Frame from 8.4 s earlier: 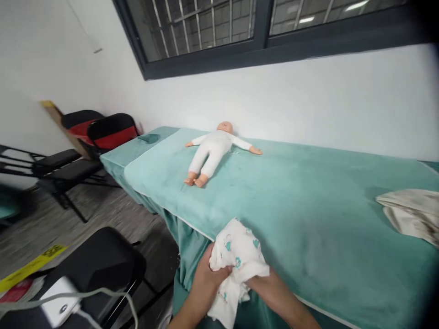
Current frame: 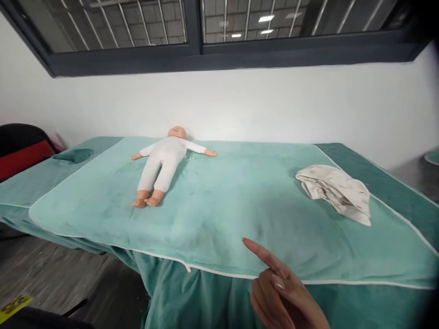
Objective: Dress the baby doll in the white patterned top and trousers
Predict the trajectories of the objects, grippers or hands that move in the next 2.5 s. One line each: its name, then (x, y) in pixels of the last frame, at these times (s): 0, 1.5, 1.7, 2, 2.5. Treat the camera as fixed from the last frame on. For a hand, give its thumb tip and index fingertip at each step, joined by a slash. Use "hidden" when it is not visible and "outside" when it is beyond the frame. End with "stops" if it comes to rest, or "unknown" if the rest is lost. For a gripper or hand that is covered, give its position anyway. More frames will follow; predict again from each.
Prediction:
white patterned baby top: (340, 189) (372, 172) (376, 163) (354, 148) hidden
white patterned baby trousers: (322, 190) (339, 177) (326, 194) (327, 209) hidden
right hand: (270, 270)/(248, 242) (391, 142)/(392, 145) (398, 114)/(402, 116) (389, 88)/(394, 88) (261, 177)/(260, 154)

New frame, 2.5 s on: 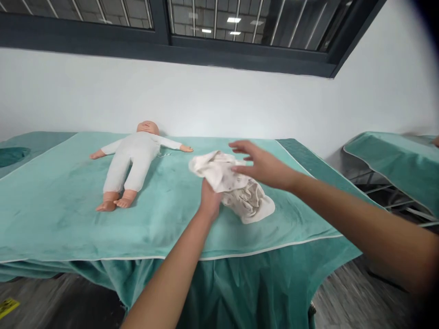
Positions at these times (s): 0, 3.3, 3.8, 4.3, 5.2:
right hand: (232, 168)/(231, 148) (230, 161)/(230, 123) (213, 149)/(213, 154) (231, 157)/(218, 156) (223, 174)/(209, 168)

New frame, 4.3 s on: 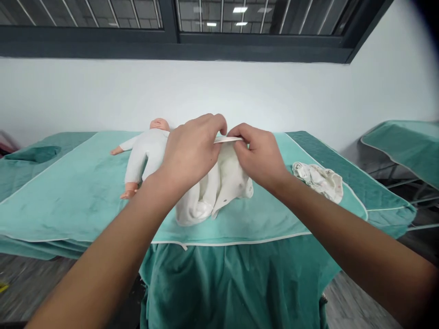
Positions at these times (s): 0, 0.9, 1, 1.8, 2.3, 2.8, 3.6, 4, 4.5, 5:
white patterned baby top: (216, 183) (210, 190) (206, 186) (224, 165) (227, 171) (225, 178) (224, 171) (225, 168) stops
left hand: (212, 142)/(220, 139) (198, 150)/(207, 146) (193, 150)/(203, 146) (177, 151)/(180, 148) (178, 147)/(180, 141) (211, 174)/(213, 173) (214, 154)/(205, 149) stops
right hand: (241, 143)/(228, 142) (232, 161)/(219, 156) (242, 166)/(224, 153) (277, 150)/(264, 144) (276, 151)/(269, 150) (233, 169)/(233, 172) (231, 154)/(235, 148) (233, 152)/(239, 145) (232, 152)/(238, 148) (231, 152)/(236, 144)

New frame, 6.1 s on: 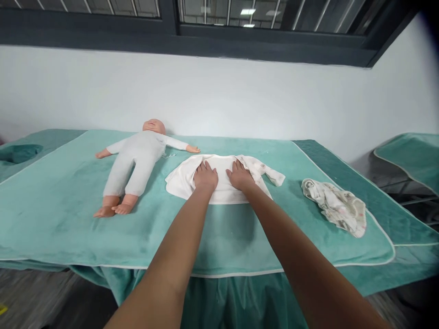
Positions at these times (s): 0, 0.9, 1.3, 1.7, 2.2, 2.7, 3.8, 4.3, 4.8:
left hand: (214, 169)/(205, 162) (216, 176)/(208, 166) (218, 174)/(209, 164) (218, 173)/(209, 164) (217, 173)/(209, 164) (217, 173)/(209, 164) (216, 173)/(210, 165) (219, 173)/(218, 169) (282, 196)/(281, 193)
right hand: (229, 170)/(235, 162) (212, 209)/(212, 204) (209, 206)/(208, 205) (254, 200)/(247, 195) (265, 205)/(261, 206) (281, 171)/(283, 169) (243, 176)/(246, 173) (259, 162)/(263, 166) (258, 167)/(257, 161)

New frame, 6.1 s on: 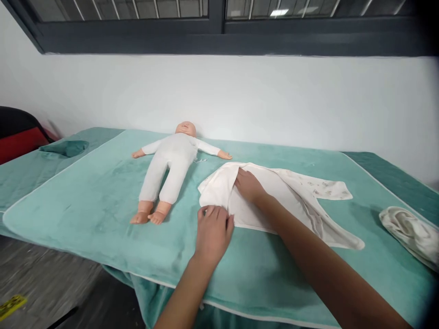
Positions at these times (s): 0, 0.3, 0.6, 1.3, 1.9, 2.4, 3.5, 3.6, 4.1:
left hand: (231, 215)/(228, 221) (232, 217)/(230, 219) (230, 216)/(231, 215) (227, 213)/(227, 221) (225, 211)/(224, 220) (223, 211)/(222, 218) (220, 211)/(220, 223) (220, 212)/(220, 224) (139, 194)/(142, 188)
right hand: (235, 180)/(229, 173) (237, 172)/(232, 171) (252, 168)/(245, 164) (234, 171)/(240, 157) (255, 182)/(258, 172) (232, 201)/(237, 185) (268, 193)/(275, 181) (268, 195)/(275, 183) (234, 188)/(236, 174)

